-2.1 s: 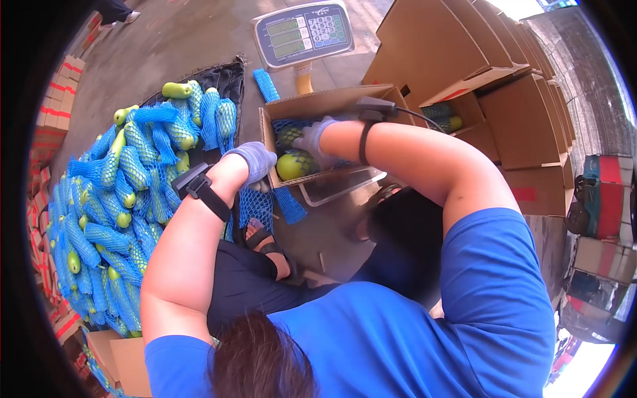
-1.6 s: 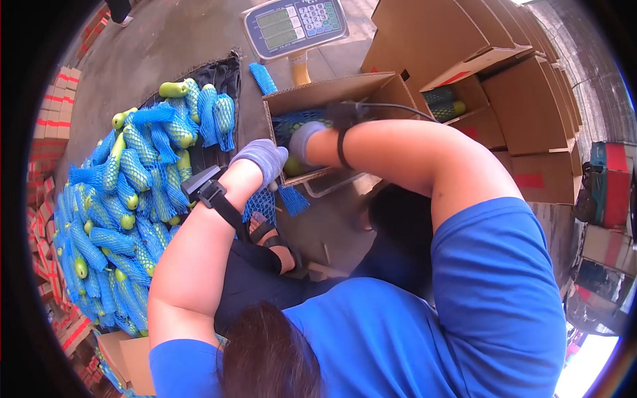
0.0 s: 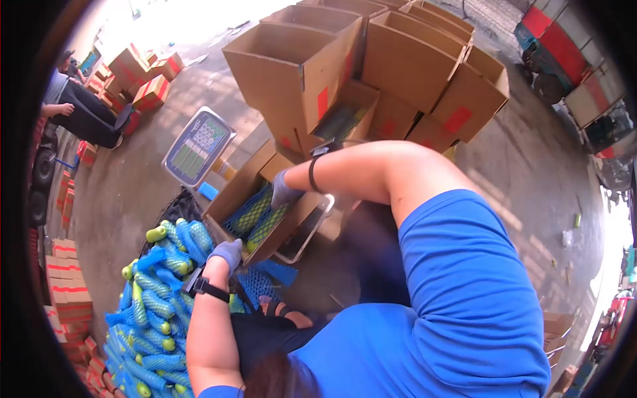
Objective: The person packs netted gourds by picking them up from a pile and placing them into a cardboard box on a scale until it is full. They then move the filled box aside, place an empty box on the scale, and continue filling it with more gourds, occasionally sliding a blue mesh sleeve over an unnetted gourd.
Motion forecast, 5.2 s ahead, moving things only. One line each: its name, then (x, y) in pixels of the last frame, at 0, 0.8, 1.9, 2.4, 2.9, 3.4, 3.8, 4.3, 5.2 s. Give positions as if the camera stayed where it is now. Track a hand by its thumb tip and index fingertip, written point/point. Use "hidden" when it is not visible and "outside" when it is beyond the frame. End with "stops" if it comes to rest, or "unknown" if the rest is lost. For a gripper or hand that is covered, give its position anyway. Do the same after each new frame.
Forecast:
open cardboard box with red tape: (261, 203) (249, 215) (328, 178) (383, 141) (379, 144) stops
open cardboard box with red tape: hidden hidden hidden hidden hidden outside outside outside (229, 223)
left hand: (235, 248)/(234, 248) (224, 250)/(226, 248) (276, 210)/(276, 213) (366, 173)/(369, 182) (325, 154)/(328, 155) outside/(189, 378) outside outside (234, 341)/(224, 337)
right hand: (281, 197)/(290, 186) (325, 148)/(307, 157) (403, 148)/(398, 147) (420, 102)/(417, 100) (419, 136)/(431, 126) (387, 155)/(380, 160) (330, 144)/(333, 124) (232, 175)/(215, 147) (249, 181)/(248, 174)

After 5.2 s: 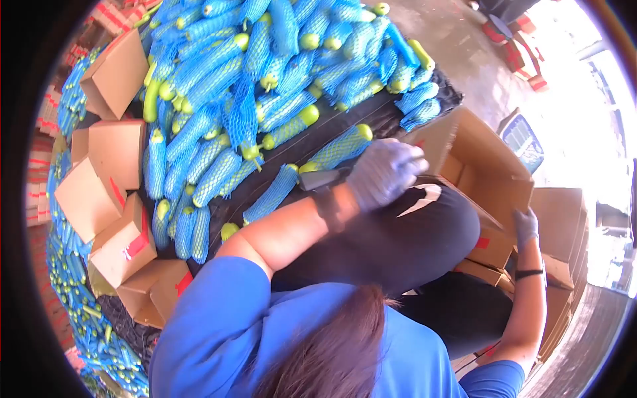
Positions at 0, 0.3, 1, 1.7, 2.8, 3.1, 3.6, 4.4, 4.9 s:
open cardboard box with red tape: (473, 171) (470, 194) (475, 195) (475, 195) (475, 195) (475, 195) (475, 195) (475, 194) (479, 201)
green gourd in blue net: (271, 194) (271, 194) (277, 162) (533, 155) (460, 181) (465, 181) (466, 182) stops
green gourd in blue net: (217, 177) (217, 177) (217, 177) (217, 177) (218, 157) (300, 72) (569, 143) (475, 201) (486, 207)
left hand: (406, 178)/(414, 168) (269, 191)/(259, 178) (295, 189)/(282, 168) (307, 126)/(292, 106) (228, 173)/(200, 153) (328, 103)/(306, 41) (576, 182)/(582, 141) (435, 171)/(440, 165) (448, 180)/(451, 169)
right hand: (513, 208)/(513, 205) (505, 233)/(504, 231) (520, 185)/(532, 165) (522, 168)/(524, 147) (454, 190)/(468, 182) (463, 197)/(472, 183) (533, 191)/(564, 151) (479, 242)/(475, 228) (502, 218)/(501, 203)

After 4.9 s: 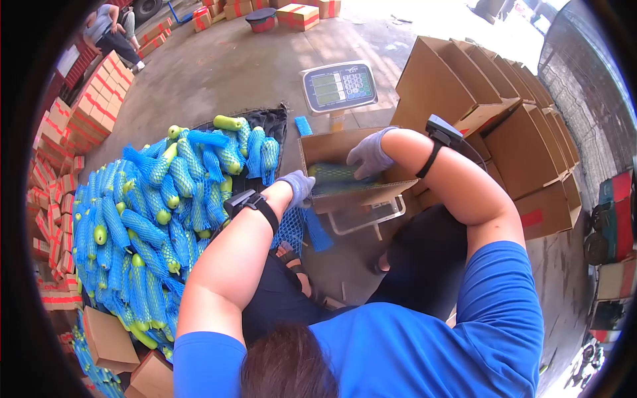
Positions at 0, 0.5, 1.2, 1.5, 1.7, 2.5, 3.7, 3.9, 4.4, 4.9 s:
green gourd in blue net: (179, 366) (179, 366) (171, 365) (169, 359) (173, 364) (191, 222) (347, 179) (353, 181) stops
green gourd in blue net: (144, 229) (144, 229) (144, 229) (144, 229) (144, 229) (144, 229) (139, 226) (143, 230) (300, 162) (341, 162)
left hand: (309, 198)/(306, 185) (177, 292)/(184, 281) (189, 361)/(172, 370) (189, 361)/(174, 365) (193, 367)/(178, 371) (192, 246)/(183, 190) (147, 223)/(143, 230) (142, 231)/(147, 222) (281, 180)/(280, 142) (274, 132)/(262, 114)
right hand: (362, 178)/(355, 163) (364, 219)/(337, 197) (360, 177)/(350, 163) (358, 183)/(349, 170) (359, 182)/(349, 168) (255, 213)/(224, 157) (363, 180)/(354, 163) (358, 158)/(345, 142) (328, 164)/(288, 132) (380, 165)/(361, 146)

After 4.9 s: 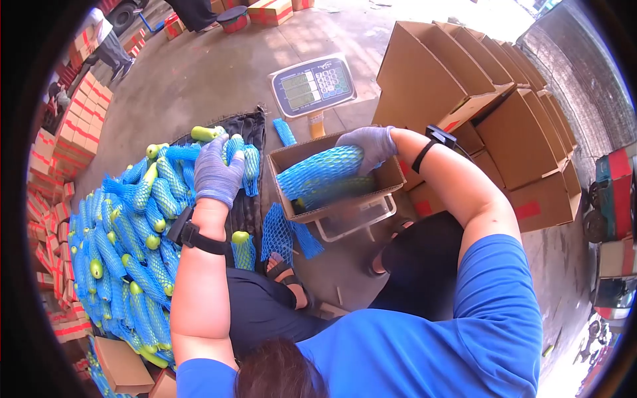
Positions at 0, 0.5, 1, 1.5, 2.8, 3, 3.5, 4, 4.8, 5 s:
open cardboard box with red tape: (335, 174) (335, 174) (335, 174) (333, 173) (511, 150) (508, 148) (497, 152) stops
left hand: (240, 153)/(226, 135) (264, 155)/(251, 144) (270, 168)/(259, 167) (292, 190)/(271, 197) (508, 91)/(501, 84) (513, 99)/(515, 91) (180, 259)/(178, 215) outside outside outside
right hand: (362, 175)/(339, 154) (349, 131)/(343, 120) (386, 103)/(389, 101) (375, 150)/(392, 150) (539, 198)/(537, 199) (538, 176)/(532, 182) (502, 239)/(492, 226) (389, 245)/(371, 224) (331, 273)/(318, 264) (342, 290)/(328, 281)

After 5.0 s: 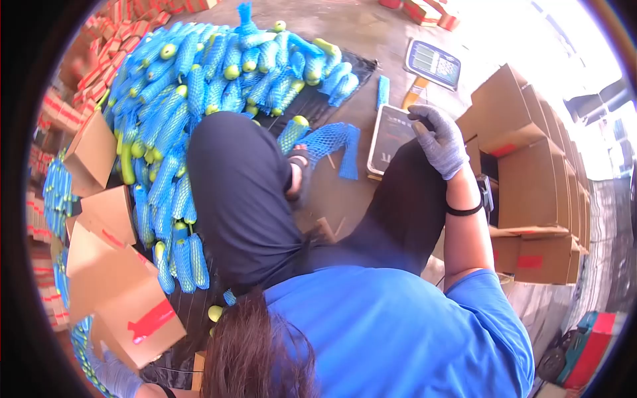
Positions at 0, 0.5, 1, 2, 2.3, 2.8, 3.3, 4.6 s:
open cardboard box with red tape: (124, 303) outside (411, 123) (427, 120) (407, 152) (402, 131) (393, 137) (397, 106)
smooth light green gourd: (325, 48) (325, 48) (325, 48) (325, 48) (325, 48) (325, 48) (325, 48) (408, 28)
left hand: (98, 336)/(90, 329) (217, 27)/(241, 5) (394, 105)/(402, 107) (374, 108)/(381, 114) (380, 98)/(389, 105) (366, 89)/(365, 95) (353, 59)/(342, 65) (381, 44)/(396, 34)
right hand: (418, 126)/(415, 112) (490, 97)/(483, 80) (456, 108)/(472, 121) (473, 122)/(475, 122) (452, 137)/(442, 138) (420, 143)/(410, 149) (437, 134)/(429, 143) (400, 31)/(421, 37)

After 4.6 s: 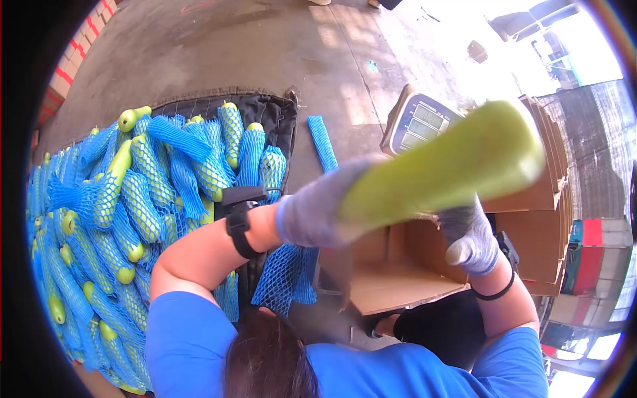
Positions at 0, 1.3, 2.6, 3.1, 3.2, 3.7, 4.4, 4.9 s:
smooth light green gourd: (443, 167) (552, 320) (564, 329) (494, 328) (509, 344) (511, 332) (531, 385) (557, 328)
blue mesh sleeve: (322, 144) (411, 185) (475, 266) (422, 247) (480, 272) (488, 218) (472, 250) (501, 216)
left hand: (373, 224)/(398, 167) (459, 256)/(486, 225) (488, 372)/(500, 313) (494, 348)/(502, 327) (530, 372)/(529, 346) (506, 343)/(528, 298) outside/(539, 389) (486, 364)/(533, 349)
right hand: (453, 253)/(446, 143) (548, 342)/(521, 270) (559, 341)/(553, 288) (484, 320)/(516, 294) (485, 307)/(516, 278) (524, 311)/(501, 277) (478, 397)/(495, 304) (534, 343)/(527, 267)

